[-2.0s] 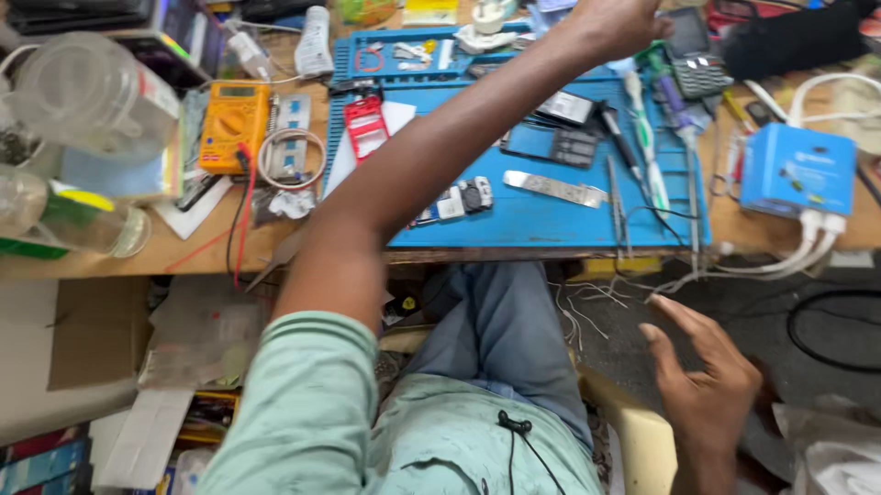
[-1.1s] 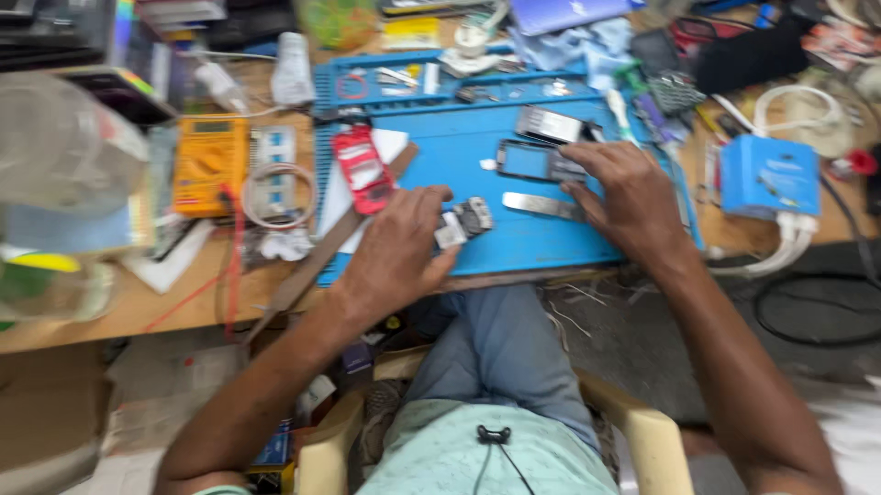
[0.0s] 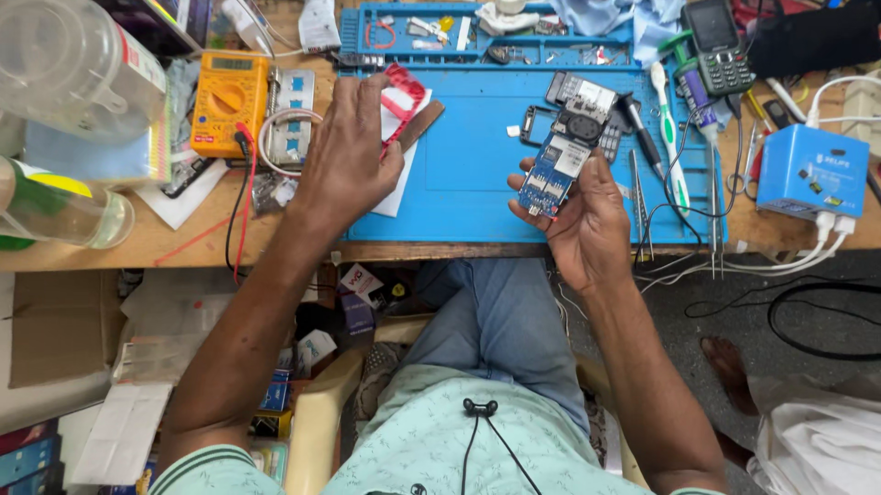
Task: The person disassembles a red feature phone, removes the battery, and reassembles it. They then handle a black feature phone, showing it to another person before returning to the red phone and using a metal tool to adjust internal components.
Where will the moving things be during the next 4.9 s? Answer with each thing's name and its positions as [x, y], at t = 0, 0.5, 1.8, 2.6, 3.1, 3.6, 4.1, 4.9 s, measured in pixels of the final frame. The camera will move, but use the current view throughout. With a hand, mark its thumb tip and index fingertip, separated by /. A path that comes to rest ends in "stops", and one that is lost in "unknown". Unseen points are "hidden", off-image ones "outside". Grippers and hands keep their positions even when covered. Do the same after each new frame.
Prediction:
red phone back housing: [398, 104] [430, 179] [428, 193] stops
phone circuit board with screen: [564, 155] [545, 168] [507, 163] stops
left hand: [395, 146]/[383, 78] [494, 194]/[488, 153] [506, 185]/[503, 177] stops
right hand: [597, 161]/[566, 143] [573, 164]/[546, 146] [539, 217]/[541, 211] [542, 216]/[544, 201] [539, 209]/[545, 204] [535, 208]/[545, 204] [546, 212]/[548, 203] [543, 210]/[543, 203]

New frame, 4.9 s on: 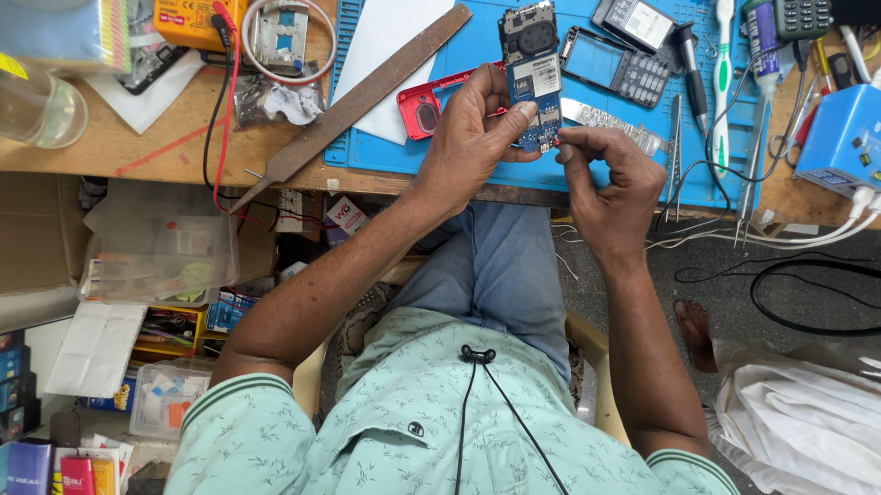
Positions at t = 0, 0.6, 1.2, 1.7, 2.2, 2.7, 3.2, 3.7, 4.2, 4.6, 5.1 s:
red phone back housing: [445, 103] [445, 103] [445, 103] [445, 103] [445, 103] [445, 103] [445, 103] [466, 119] [450, 126] [447, 128] [454, 120]
phone circuit board with screen: [533, 77] [539, 78] [540, 81] [539, 79] [539, 79] [542, 77] [631, 117] [655, 74] [493, 115] [490, 120] [477, 120]
left hand: [531, 103]/[527, 95] [535, 108]/[529, 99] [537, 110]/[533, 97] [534, 106]/[530, 92] [534, 107]/[531, 91] [536, 109]/[534, 96] [517, 142]/[496, 76] [436, 154]/[428, 50] [446, 157]/[416, 45] [453, 159]/[415, 50] [444, 156]/[404, 49]
right hand: [563, 144]/[565, 135] [570, 140]/[577, 127] [559, 137]/[584, 102] [568, 138]/[586, 97] [559, 140]/[585, 97] [559, 139]/[583, 100] [646, 132]/[632, 124] [668, 111]/[661, 69] [516, 145]/[497, 111] [512, 148]/[501, 124] [545, 105]/[540, 56]

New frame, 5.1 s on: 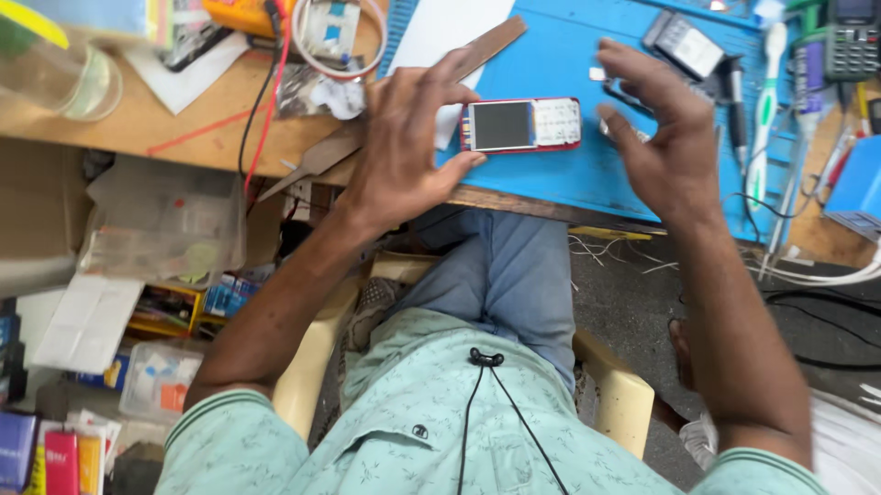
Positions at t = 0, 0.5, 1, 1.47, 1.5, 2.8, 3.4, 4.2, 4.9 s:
red phone back housing: [522, 127] [553, 142] [570, 131] [572, 118] [572, 120] [564, 137] [567, 137] [569, 143] [569, 147]
phone circuit board with screen: [522, 124] [522, 144] [531, 127] [550, 120] [551, 122] [543, 130] [544, 128] [548, 135] [547, 135]
left hand: [482, 156]/[461, 45] [524, 175]/[530, 100] [542, 113]/[532, 96] [532, 148]/[512, 137] [534, 150]/[514, 136] [526, 149]/[528, 71] [522, 137]/[527, 54] [521, 139]/[527, 58] [521, 140]/[531, 62]
right hand: [593, 115]/[595, 65] [573, 151]/[573, 115] [551, 156]/[597, 92] [532, 160]/[574, 99] [530, 161]/[575, 100] [529, 168]/[541, 120] [537, 174]/[554, 126] [544, 180]/[558, 137] [535, 176]/[548, 136]

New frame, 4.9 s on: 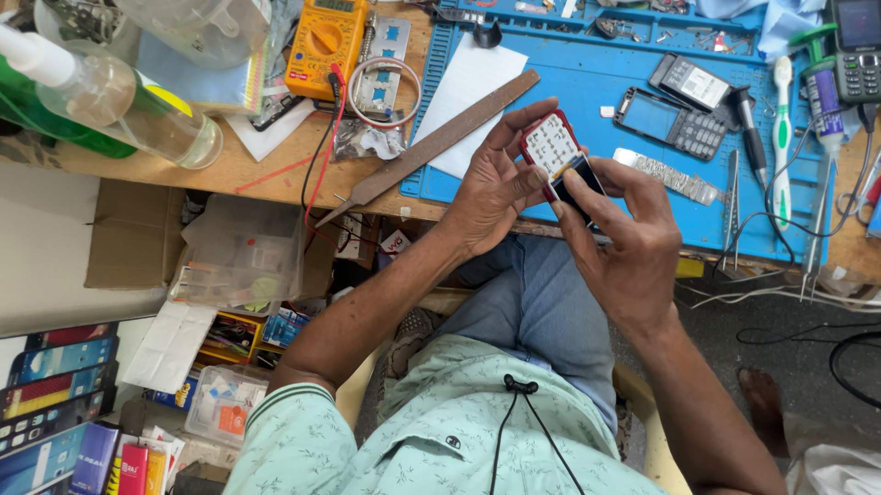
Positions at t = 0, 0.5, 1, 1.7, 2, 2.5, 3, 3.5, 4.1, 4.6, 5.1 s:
red phone back housing: [562, 169] [550, 157] [553, 163] [565, 166] [568, 162] [593, 149] [590, 119] [561, 138] [536, 142] [502, 152] [505, 128]
phone circuit board with screen: [566, 169] [550, 156] [551, 167] [563, 172] [566, 168] [589, 151] [584, 128] [559, 143] [540, 143] [502, 152] [506, 128]
left hand: [541, 174]/[549, 109] [526, 151]/[523, 92] [526, 153]/[526, 128] [539, 162]/[546, 142] [536, 160]/[543, 134] [517, 152]/[553, 143] [535, 152]/[548, 140] [540, 138]/[553, 119] [493, 110]/[546, 79] [504, 108]/[526, 91] [452, 86]/[511, 65]
right hand: [556, 206]/[564, 169] [599, 188]/[605, 147] [586, 188]/[595, 150] [568, 179]/[576, 151] [564, 175]/[572, 146] [583, 163]/[580, 172] [573, 171]/[584, 139] [567, 184]/[569, 150] [533, 186]/[550, 138] [713, 128]/[733, 91] [700, 147]/[710, 120]

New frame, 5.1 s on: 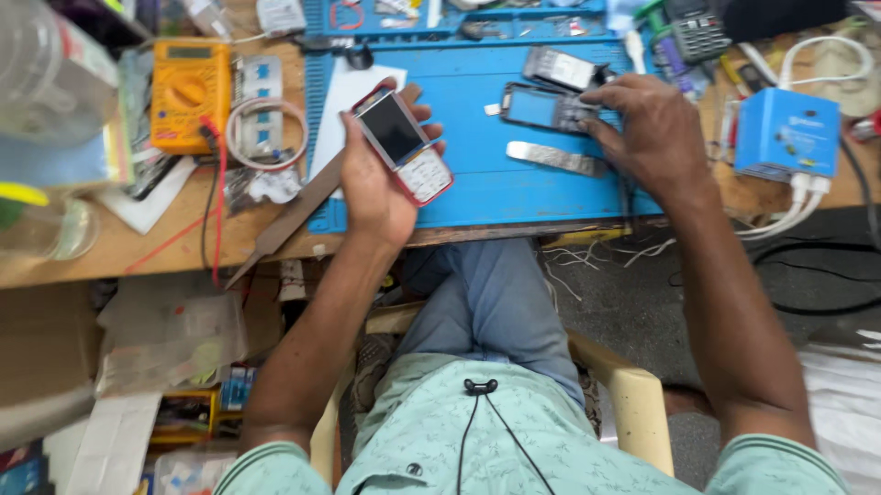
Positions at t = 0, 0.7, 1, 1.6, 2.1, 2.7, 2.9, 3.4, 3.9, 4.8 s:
red phone back housing: [402, 143] [412, 136] [412, 140] [429, 135] [425, 144] [473, 130] [481, 127] [467, 122] [444, 143] [473, 158]
phone circuit board with screen: [403, 143] [414, 138] [414, 141] [432, 134] hidden hidden hidden hidden hidden [470, 158]
black phone front cover with keypad: [549, 109] [553, 105] [559, 111] [489, 125] [408, 142] [449, 168] [464, 168] [458, 135] [443, 147] hidden
left hand: [337, 113]/[392, 81] [349, 112]/[403, 81] [351, 111]/[398, 77] [369, 113]/[405, 78] [374, 115]/[412, 74] [466, 142]/[461, 107] [469, 145]/[465, 111] [460, 150]/[449, 110] [454, 150]/[414, 72] [430, 153]/[429, 128]
right hand: [586, 125]/[588, 98] [578, 147]/[582, 92] [580, 152]/[592, 91] [469, 146]/[457, 115] [441, 192]/[429, 152] [479, 145]/[478, 112] [495, 123]/[489, 98] [477, 166]/[483, 99] [464, 201]/[464, 126] [508, 172]/[505, 149]

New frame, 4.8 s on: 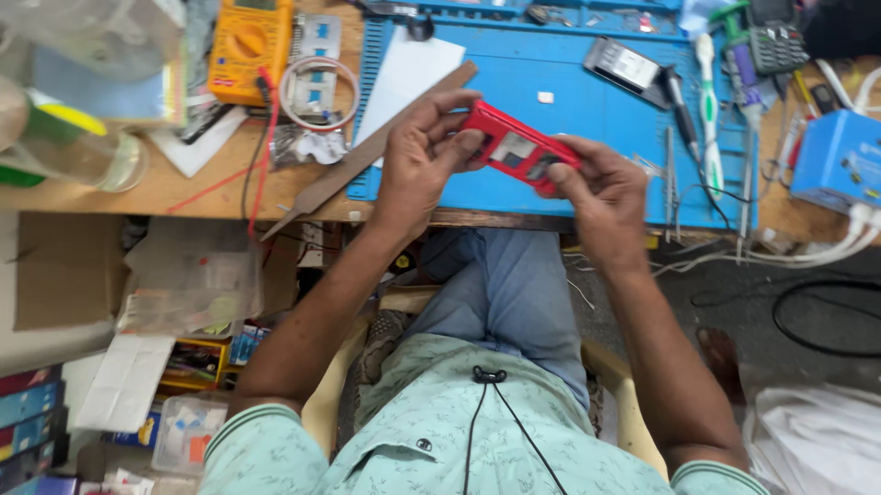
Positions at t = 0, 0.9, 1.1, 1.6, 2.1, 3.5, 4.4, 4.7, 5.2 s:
red phone back housing: [519, 148] [489, 151] [494, 146] [494, 143] [494, 139] [511, 150] stops
phone circuit board with screen: [516, 148] [489, 151] [491, 147] [490, 145] [491, 141] [512, 152] stops
small white SIM card: [545, 98] [584, 135] [582, 157] [569, 164] [564, 119] stops
left hand: [478, 137]/[479, 113] [474, 185]/[457, 133] [488, 188]/[460, 138] [487, 194]/[471, 127] [498, 209]/[470, 136] [518, 227]/[489, 107] [514, 226]/[487, 108] [513, 223]/[485, 106] [514, 216]/[485, 98]
right hand: [552, 167]/[553, 144] [591, 121]/[596, 101] [594, 149]/[596, 137] [573, 165]/[575, 150] [578, 138]/[579, 115] [584, 117]/[588, 119] [585, 144]/[583, 116] [555, 174]/[574, 126] [585, 134]/[576, 121]

